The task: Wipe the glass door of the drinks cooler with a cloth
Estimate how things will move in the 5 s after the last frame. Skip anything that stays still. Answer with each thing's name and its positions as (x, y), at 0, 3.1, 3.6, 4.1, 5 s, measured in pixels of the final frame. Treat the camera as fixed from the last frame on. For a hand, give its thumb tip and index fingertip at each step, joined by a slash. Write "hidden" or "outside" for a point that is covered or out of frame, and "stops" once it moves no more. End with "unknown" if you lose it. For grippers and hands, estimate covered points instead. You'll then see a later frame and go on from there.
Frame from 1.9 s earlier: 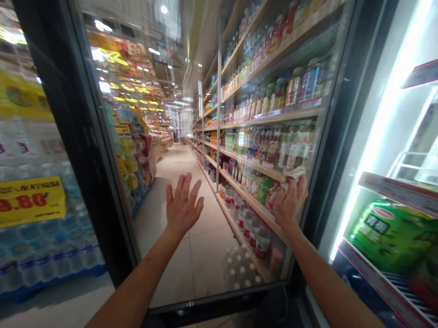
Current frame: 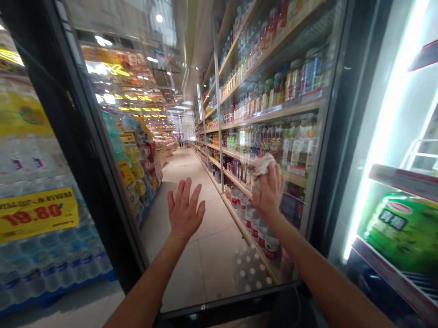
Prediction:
white cloth: (264, 168) (257, 138) (226, 146) (215, 161) (274, 138)
right hand: (256, 187)/(257, 170) (249, 161)/(248, 144) (223, 174)/(217, 161) (217, 182)/(208, 172) (269, 160)/(270, 143)

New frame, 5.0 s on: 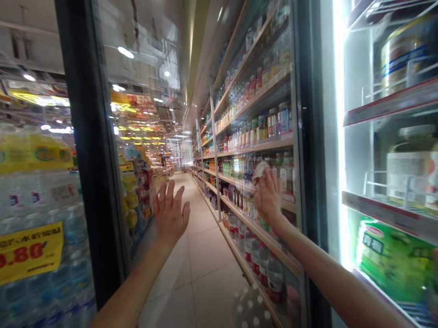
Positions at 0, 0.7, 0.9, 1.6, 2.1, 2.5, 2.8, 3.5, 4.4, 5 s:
white cloth: (261, 172) (255, 170) (280, 158) (217, 166) (210, 156) (215, 166) (211, 153) (215, 168) (163, 153) (162, 141)
left hand: (187, 203)/(185, 186) (192, 191)/(187, 174) (193, 192)/(188, 174) (194, 192)/(188, 174) (194, 192)/(189, 174) (233, 177)/(224, 160) (227, 168)/(224, 161) (221, 186)/(224, 179) (183, 165)/(172, 146) (182, 155)/(169, 137)
right hand: (259, 191)/(258, 176) (259, 183)/(256, 171) (274, 164)/(281, 148) (226, 183)/(214, 172) (218, 183)/(207, 171) (228, 181)/(221, 160) (243, 174)/(238, 154) (242, 173)/(239, 154) (243, 173)/(237, 158) (245, 171)/(242, 152)

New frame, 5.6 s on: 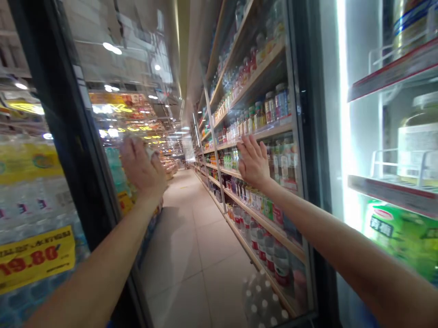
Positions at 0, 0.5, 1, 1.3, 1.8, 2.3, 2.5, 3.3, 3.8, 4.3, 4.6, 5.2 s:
white cloth: (140, 149) (140, 146) (181, 145) (190, 143) (167, 134) (151, 140) (208, 149) (191, 152) (207, 147) (220, 135) (273, 136) (288, 144)
left hand: (160, 154)/(143, 137) (165, 155)/(153, 137) (194, 161)/(191, 143) (204, 157)/(198, 138) (190, 149)/(181, 132) (178, 150)/(165, 132) (219, 164)/(216, 147) (202, 168)/(199, 151) (215, 166)/(207, 142) (169, 177)/(157, 159) stops
right hand: (240, 161)/(236, 143) (240, 161)/(235, 145) (241, 161)/(236, 145) (240, 160)/(237, 142) (241, 160)/(240, 141) (242, 161)/(240, 139) (243, 161)/(241, 139) (243, 160)/(240, 143) (221, 164)/(211, 148) (219, 153)/(217, 136) (262, 137)/(268, 120) (284, 150)/(288, 133)

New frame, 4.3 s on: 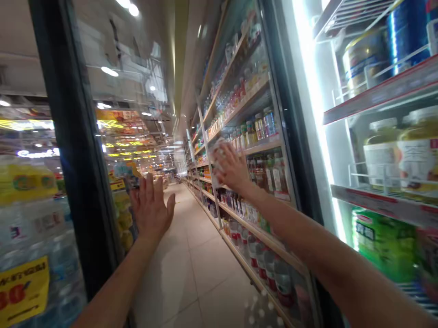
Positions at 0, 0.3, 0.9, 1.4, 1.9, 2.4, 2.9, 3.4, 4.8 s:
white cloth: (220, 153) (266, 153) (279, 160) (281, 153) (276, 173) (237, 194) (221, 199) (235, 202) (293, 208)
left hand: (173, 195)/(161, 177) (173, 195)/(161, 177) (174, 195)/(162, 177) (175, 199)/(163, 181) (184, 219)/(173, 201) (189, 241)/(181, 225) (188, 246)/(181, 229) (189, 250)/(181, 233) (238, 262)/(239, 243)
right hand: (219, 170)/(217, 154) (257, 154)/(261, 140) (277, 165)/(279, 150) (276, 162)/(278, 148) (270, 188)/(270, 172) (236, 216)/(229, 202) (220, 224)/(213, 209) (236, 223)/(229, 210) (288, 219)/(288, 202)

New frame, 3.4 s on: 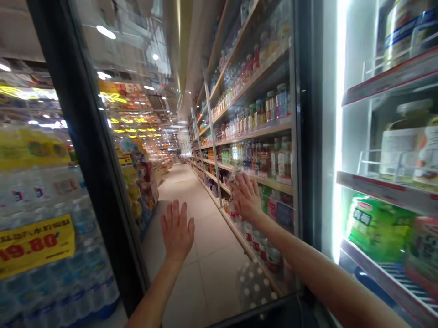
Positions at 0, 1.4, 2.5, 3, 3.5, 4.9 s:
white cloth: (237, 181) (294, 192) (254, 179) (232, 186) (212, 195) (170, 180)
left hand: (191, 219)/(185, 204) (235, 233)/(237, 218) (228, 224)/(227, 208) (203, 226)/(198, 211) (180, 234)/(174, 218) (158, 232)/(146, 214)
right hand: (237, 200)/(231, 188) (287, 201)/(289, 186) (249, 200)/(245, 186) (232, 208)/(225, 195) (214, 218)/(205, 207) (177, 206)/(163, 194)

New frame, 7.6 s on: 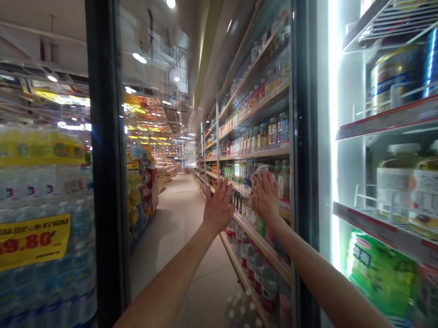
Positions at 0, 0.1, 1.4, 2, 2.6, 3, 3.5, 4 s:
white cloth: (260, 176) (260, 188) (269, 145) (226, 156) (185, 178) (164, 177) (131, 178) (143, 199)
left hand: (233, 203)/(232, 185) (235, 203)/(233, 185) (222, 179)/(221, 162) (191, 181)/(186, 163) (160, 192)/(156, 173) (149, 198)/(143, 177) (120, 205)/(106, 183) (130, 220)/(121, 200)
right hand: (255, 194)/(253, 179) (255, 203)/(252, 189) (260, 160)/(260, 145) (223, 170)/(220, 155) (192, 191)/(181, 181) (173, 192)/(160, 181) (141, 199)/(126, 189) (157, 220)/(140, 212)

